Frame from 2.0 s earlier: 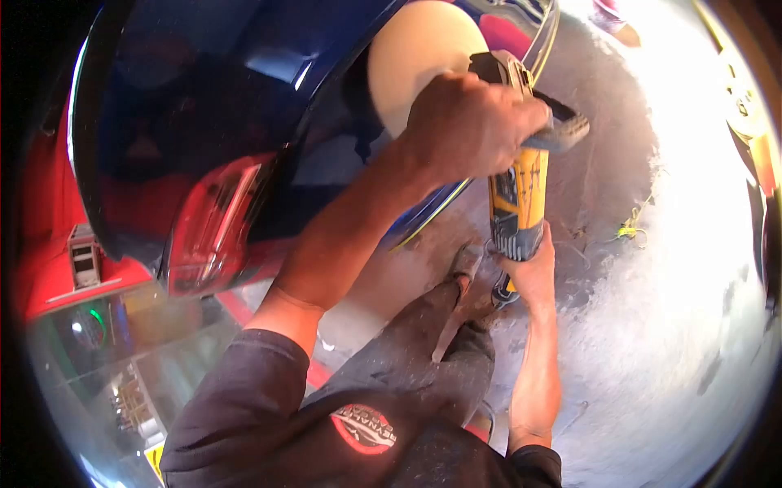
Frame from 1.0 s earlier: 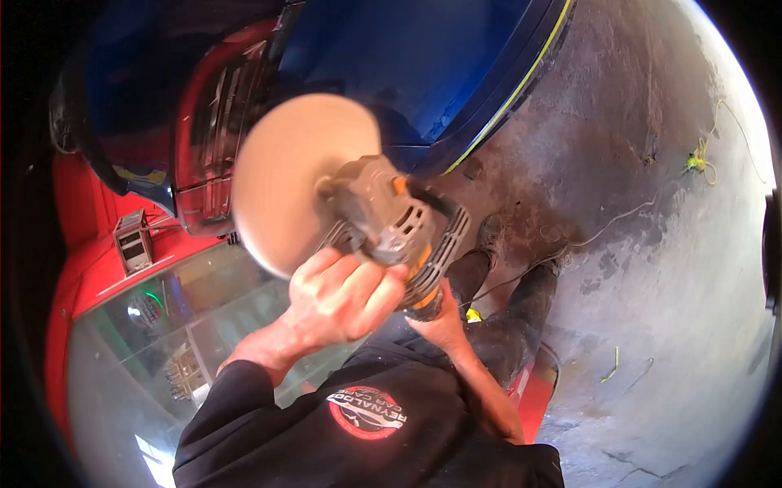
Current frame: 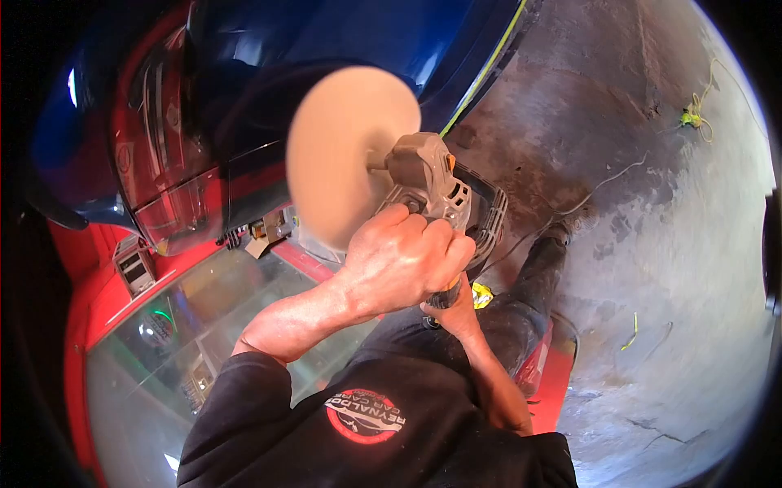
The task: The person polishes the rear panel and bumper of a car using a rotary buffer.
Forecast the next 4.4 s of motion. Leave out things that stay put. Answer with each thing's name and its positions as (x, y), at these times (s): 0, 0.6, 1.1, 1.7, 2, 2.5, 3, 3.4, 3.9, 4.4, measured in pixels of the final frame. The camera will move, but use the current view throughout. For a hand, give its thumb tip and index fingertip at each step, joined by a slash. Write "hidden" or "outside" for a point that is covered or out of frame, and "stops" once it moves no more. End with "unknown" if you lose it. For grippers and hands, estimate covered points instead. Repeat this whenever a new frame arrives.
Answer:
yellow rotary buffer with foam pad: (418, 185) (468, 171) (549, 97) (569, 86) outside hidden hidden hidden hidden hidden
left hand: (437, 253)/(442, 248) (513, 224)/(518, 222) (609, 110)/(605, 109) (615, 97)/(614, 88) (653, 3)/outside unknown
right hand: (421, 304)/(442, 265) (453, 298)/(467, 255) (511, 225)/(516, 187) (548, 233)/(559, 192) (609, 138)/(606, 105) unknown

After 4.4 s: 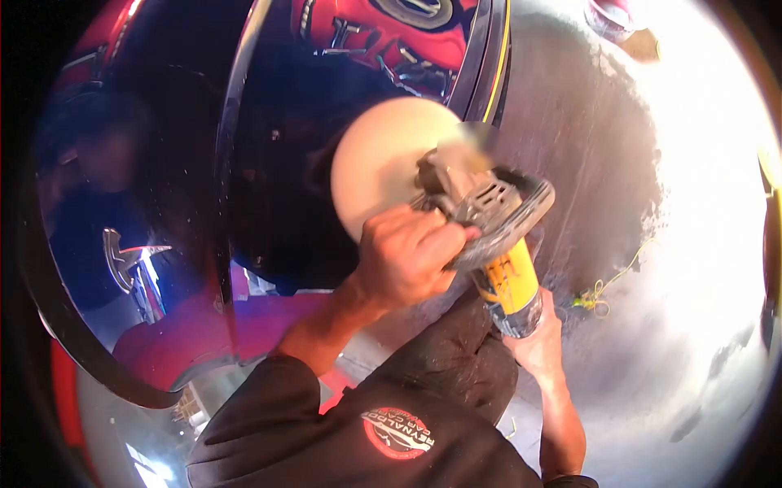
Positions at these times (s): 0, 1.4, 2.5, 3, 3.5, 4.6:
yellow rotary buffer with foam pad: (467, 205) (509, 120) (537, 1) (486, 147) (487, 94) outside
left hand: (468, 241)/(441, 251) (540, 122)/(527, 134) outside (515, 177)/(508, 188) (548, 71)/(539, 81) unknown
right hand: (505, 326)/(531, 284) (581, 239)/(591, 190) (624, 133)/(622, 91) (569, 252)/(582, 198) (589, 200)/(586, 142) (605, 28)/(586, 2)

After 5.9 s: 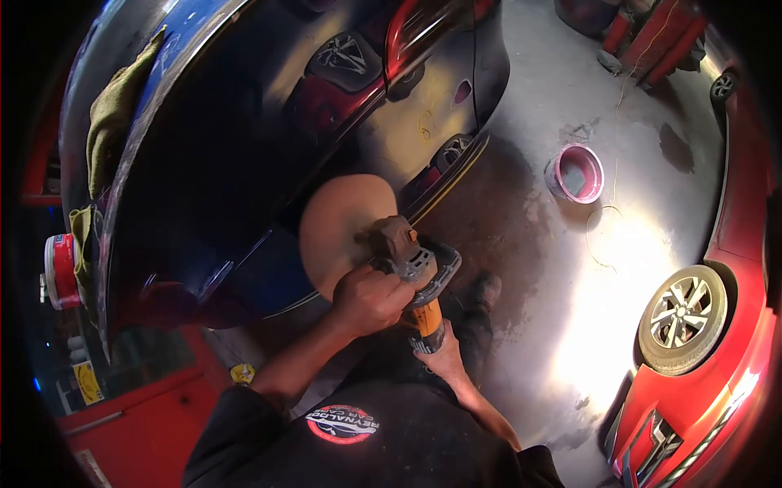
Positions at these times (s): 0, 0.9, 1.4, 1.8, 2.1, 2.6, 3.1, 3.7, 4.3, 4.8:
yellow rotary buffer with foam pad: (397, 256) (439, 239) (446, 209) (492, 145) (513, 114) (503, 157) (501, 163) (508, 155) (521, 131) (523, 101)
left hand: (401, 295)/(405, 292) (456, 261)/(457, 260) (456, 245)/(465, 238) (508, 172)/(523, 164) (535, 135)/(550, 124) (525, 174)/(533, 164) (530, 175)/(535, 167) (535, 167)/(545, 158) (560, 140)/(556, 133) (563, 121)/(564, 109)
right hand: (414, 348)/(435, 319) (442, 332)/(458, 303) (459, 306)/(476, 276) (497, 257)/(516, 227) (517, 225)/(536, 195) (505, 266)/(522, 237) (508, 269)/(522, 238) (509, 260)/(522, 231) (522, 238)/(532, 208) (537, 219)/(546, 187)

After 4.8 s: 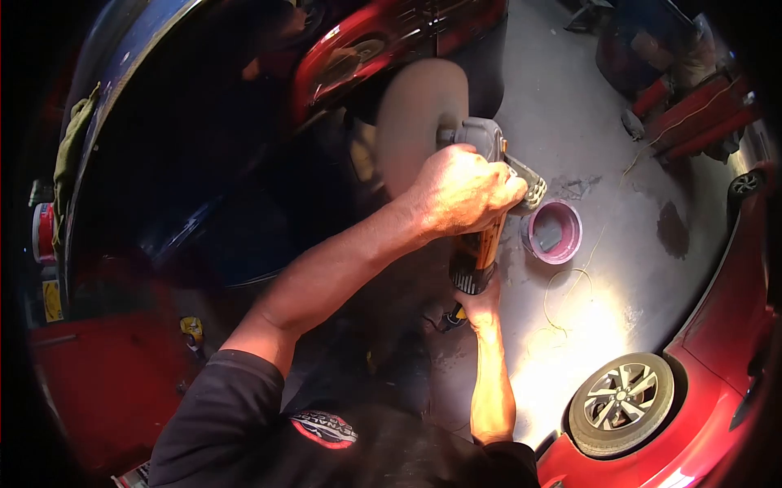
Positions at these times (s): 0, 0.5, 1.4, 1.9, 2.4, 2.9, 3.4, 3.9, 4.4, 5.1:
yellow rotary buffer with foam pad: (469, 161) (440, 181) (271, 308) (387, 261) (327, 296) (281, 315) (361, 260) (352, 276) (367, 251) (422, 192)
left hand: (493, 204)/(498, 191) (473, 217)/(469, 206) (261, 342)/(259, 343) (386, 292)/(388, 289) (311, 330)/(312, 329) (269, 348)/(268, 347) (344, 306)/(344, 308) (349, 311)/(350, 312) (375, 290)/(360, 304) (437, 243)/(429, 237)
right hand: (453, 288)/(478, 256) (425, 302)/(447, 273) (293, 374)/(314, 354) (370, 349)/(396, 329) (338, 369)/(359, 350) (310, 372)/(330, 351) (363, 339)/(389, 318) (360, 354)/(383, 329) (383, 329)/(408, 298) (403, 300)/(434, 271)

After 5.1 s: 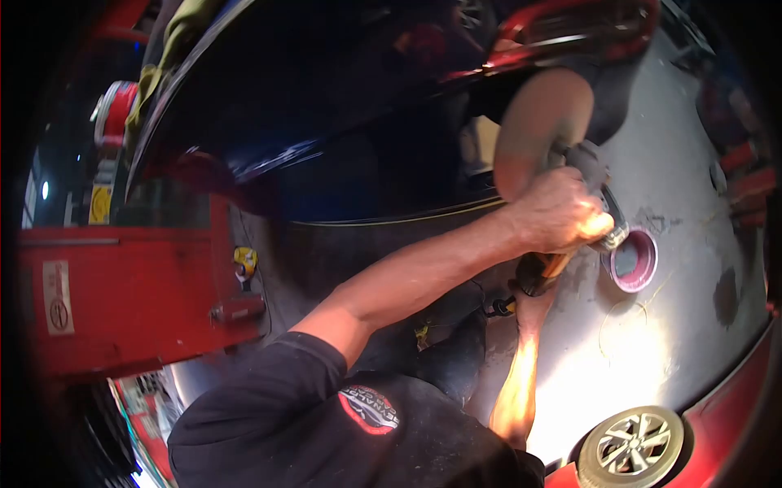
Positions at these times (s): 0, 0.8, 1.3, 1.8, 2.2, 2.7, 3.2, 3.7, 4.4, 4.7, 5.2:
yellow rotary buffer with foam pad: (567, 183) (336, 243) (345, 257) (468, 218) (404, 227) (306, 224) (237, 224) (265, 241) (363, 232) (339, 246) (350, 240)
left hand: (587, 235)/(584, 227) (301, 280)/(302, 278) (315, 294)/(317, 290) (434, 276)/(427, 274) (356, 269)/(352, 265) (247, 262)/(246, 260) (225, 243)/(224, 244) (249, 271)/(245, 266) (321, 274)/(314, 266) (303, 286)/(304, 276) (314, 286)/(310, 274)
right hand: (510, 283)/(543, 262) (351, 306)/(377, 293) (362, 310)/(389, 293) (448, 292)/(486, 278) (410, 295)/(441, 282) (351, 287)/(359, 278) (275, 260)/(270, 236) (297, 278)/(302, 257) (360, 287)/(388, 283) (346, 300)/(371, 291) (357, 296)/(387, 284)

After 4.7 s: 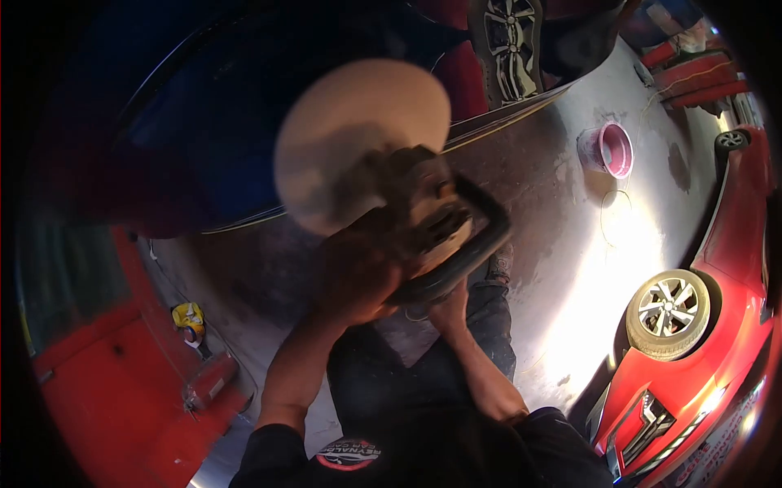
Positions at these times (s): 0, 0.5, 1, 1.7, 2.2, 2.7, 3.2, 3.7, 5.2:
yellow rotary buffer with foam pad: (406, 198) (438, 175) (576, 91) (571, 99) (642, 84) (644, 90) (661, 82) (667, 74) (633, 92)
left hand: (404, 287)/(411, 262) (442, 270)/(451, 243) (623, 146)/(615, 145) (631, 150)/(624, 142) (686, 116)/(688, 116) (686, 123)/(690, 123) (697, 103)/(701, 105) (703, 98)/(708, 99) (680, 111)/(685, 111)
right hand: (419, 288)/(452, 257) (449, 270)/(483, 233) (529, 204)/(561, 184) (537, 214)/(566, 187) (604, 177)/(617, 161) (606, 189)/(615, 169) (626, 167)/(630, 150) (642, 159)/(645, 142) (617, 188)/(617, 167)

